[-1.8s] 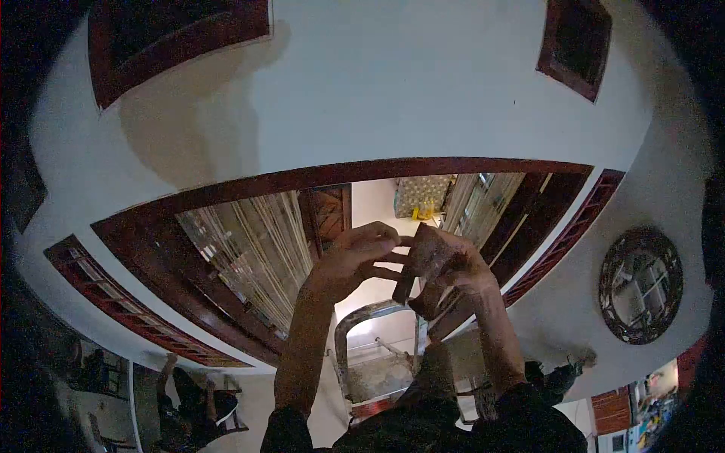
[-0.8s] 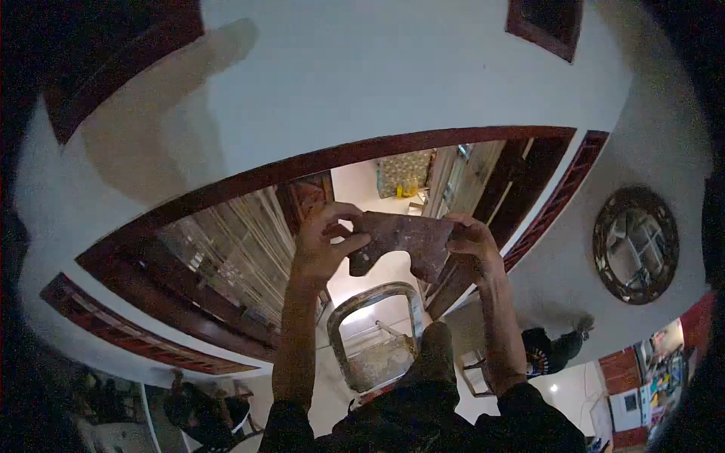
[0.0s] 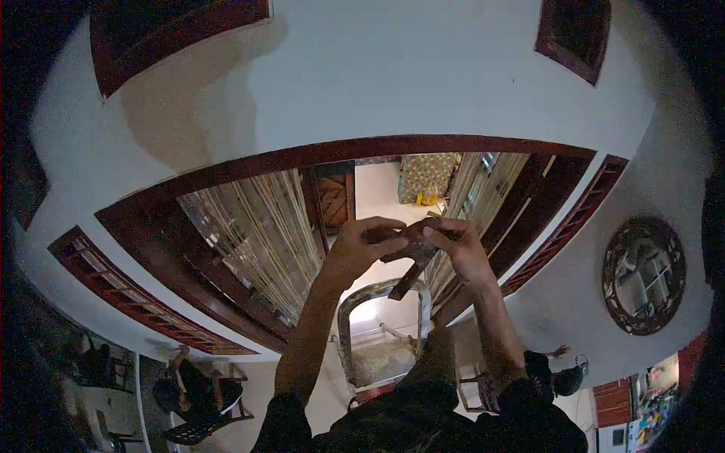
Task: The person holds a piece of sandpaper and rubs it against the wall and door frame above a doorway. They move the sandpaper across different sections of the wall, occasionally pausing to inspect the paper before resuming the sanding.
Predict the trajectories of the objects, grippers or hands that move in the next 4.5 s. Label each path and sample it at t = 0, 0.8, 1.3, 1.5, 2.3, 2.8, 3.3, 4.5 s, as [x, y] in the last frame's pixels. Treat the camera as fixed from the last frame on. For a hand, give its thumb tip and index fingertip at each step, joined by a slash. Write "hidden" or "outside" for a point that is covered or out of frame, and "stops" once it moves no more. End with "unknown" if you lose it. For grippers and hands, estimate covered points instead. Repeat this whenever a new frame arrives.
brown sandpaper sheet: [417, 245] [411, 258] [438, 247] [501, 203] [547, 98] [539, 94] [547, 89] [546, 121]
left hand: [405, 245]/[398, 226] [398, 244]/[386, 224] [383, 255]/[371, 250] [398, 291]/[373, 289] stops
right hand: [424, 232]/[417, 228] [417, 244]/[403, 241] [452, 234]/[435, 227] [519, 202]/[511, 191] [530, 96]/[522, 75] [545, 86]/[537, 82] [549, 98]/[551, 87] [551, 114]/[543, 112]

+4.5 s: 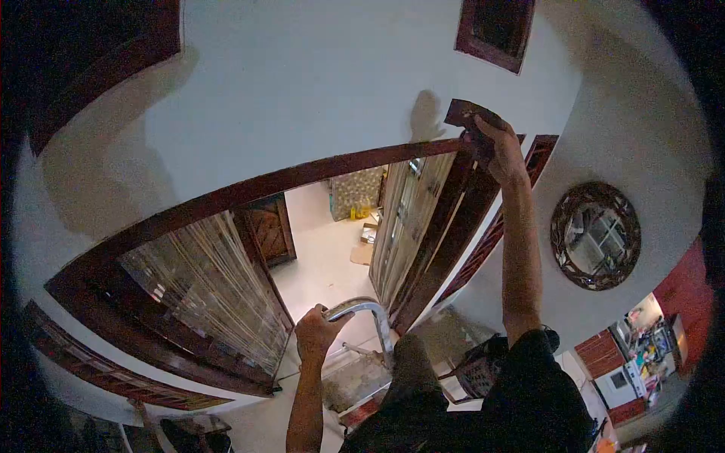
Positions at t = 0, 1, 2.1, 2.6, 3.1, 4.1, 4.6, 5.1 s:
brown sandpaper sheet: [470, 120] [494, 122] [514, 123] [485, 134] [439, 151] [462, 106] [449, 176] [457, 197]
right hand: [476, 113]/[466, 112] [490, 127]/[494, 112] [506, 122]/[504, 116] [483, 136]/[485, 132] [446, 152]/[444, 133] [452, 121]/[451, 94] [469, 165]/[456, 155] [462, 175]/[457, 176]

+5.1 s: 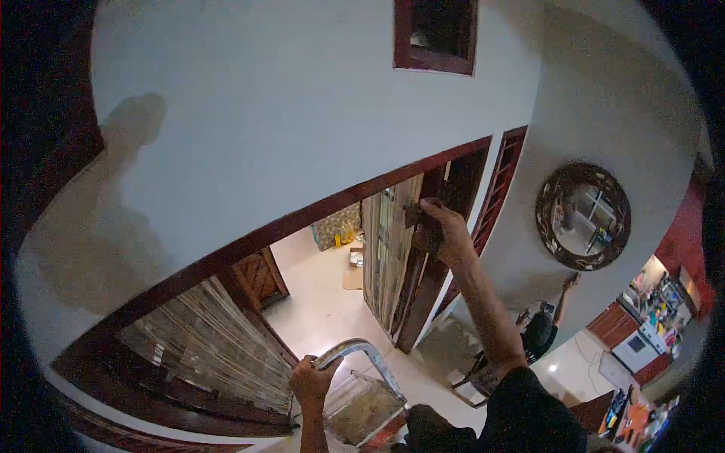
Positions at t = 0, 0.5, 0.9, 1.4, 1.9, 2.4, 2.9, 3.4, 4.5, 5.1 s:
brown sandpaper sheet: [424, 226] [458, 153] [456, 154] [456, 151] [473, 164] [453, 121] [456, 126] [445, 32] hidden hidden
left hand: [341, 362]/[316, 364] [343, 361]/[316, 361] [340, 359]/[312, 359] [328, 371]/[302, 369] [336, 365]/[311, 364] [333, 364]/[307, 364] [328, 381]/[304, 379] [367, 337]/[336, 342] [328, 334]/[306, 333] [317, 354]/[297, 354]
right hand: [424, 203]/[419, 203] [427, 145]/[432, 133] [427, 150]/[426, 138] [450, 151]/[451, 145] [440, 161]/[445, 144] [419, 127]/[419, 111] [440, 119]/[443, 105] [406, 51]/[404, 30] unknown

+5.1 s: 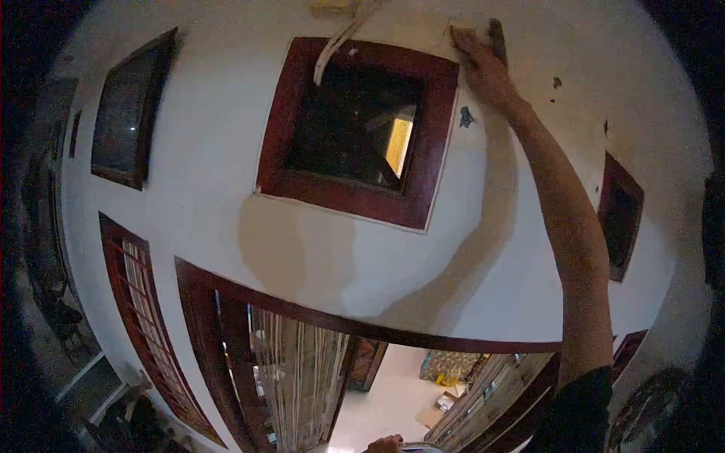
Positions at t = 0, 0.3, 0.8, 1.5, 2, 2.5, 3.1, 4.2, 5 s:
brown sandpaper sheet: [485, 41] [508, 51] [573, 91] [603, 123] [512, 113] [510, 111] [507, 147] [506, 117] [514, 130]
left hand: [376, 439]/[360, 430] [379, 442]/[365, 431] [396, 438]/[384, 425] [406, 447]/[390, 437] outside/[392, 448] [424, 451]/[405, 442] outside/[401, 445] outside/[401, 447] outside/[403, 448]
right hand: [476, 52]/[468, 31] [504, 71]/[496, 50] [558, 98]/[560, 82] [589, 137]/[589, 116] [485, 135]/[476, 106] [480, 124]/[482, 92] [482, 159]/[478, 128] [478, 132]/[472, 102] [490, 133]/[501, 106]

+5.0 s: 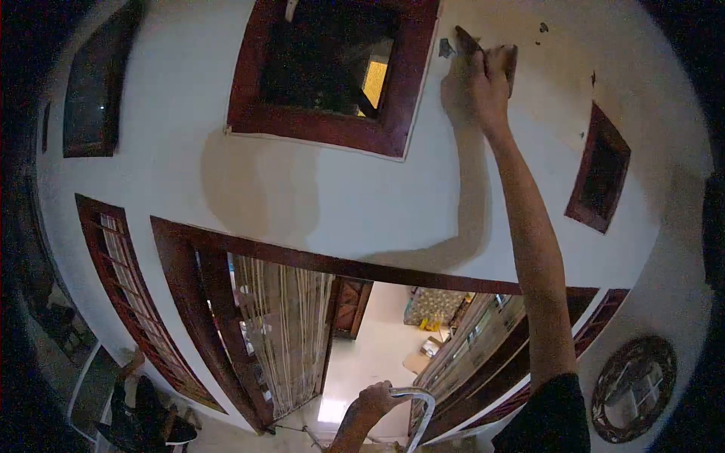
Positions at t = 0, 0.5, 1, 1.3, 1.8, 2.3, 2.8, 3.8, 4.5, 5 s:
brown sandpaper sheet: [489, 59] [481, 53] [457, 203] [434, 173] [388, 315] [418, 340] [409, 343] [399, 349] [419, 345] [416, 350]
left hand: [411, 398]/[387, 392] [410, 398]/[389, 391] [410, 398]/[389, 391] [411, 399]/[387, 390] [405, 394]/[391, 385] [395, 342]/[398, 331] [391, 345]/[385, 336] [397, 355]/[390, 346] [416, 366]/[411, 361] [418, 367]/[401, 353]
right hand: [464, 60]/[476, 35] [441, 55]/[442, 29] [436, 223]/[438, 186] [397, 199]/[395, 163] [426, 304]/[399, 298] [445, 330]/[422, 324] [420, 351]/[430, 336] [404, 366]/[401, 356] [438, 349]/[425, 337] [434, 346]/[423, 342]

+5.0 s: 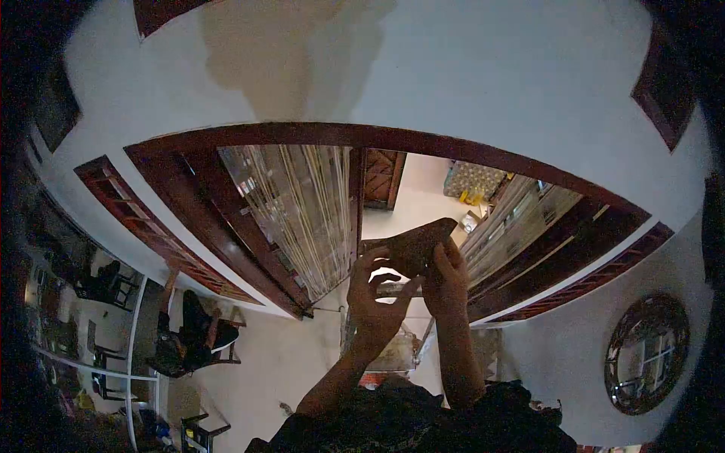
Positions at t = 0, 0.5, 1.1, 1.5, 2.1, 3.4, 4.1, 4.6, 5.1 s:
brown sandpaper sheet: [413, 247] [430, 240] [507, 19] outside outside outside outside outside hidden
left hand: [412, 273]/[389, 251] [415, 271]/[410, 253] [426, 308]/[397, 300] [422, 304]/[395, 294] [418, 302]/[395, 294] [418, 300]/[394, 293] [414, 299]/[392, 292] [416, 299]/[393, 292] [418, 304]/[398, 296]
right hand: [439, 244]/[426, 235] [432, 247]/[436, 237] [487, 21]/[507, 13] outside [450, 3]/outside outside unknown

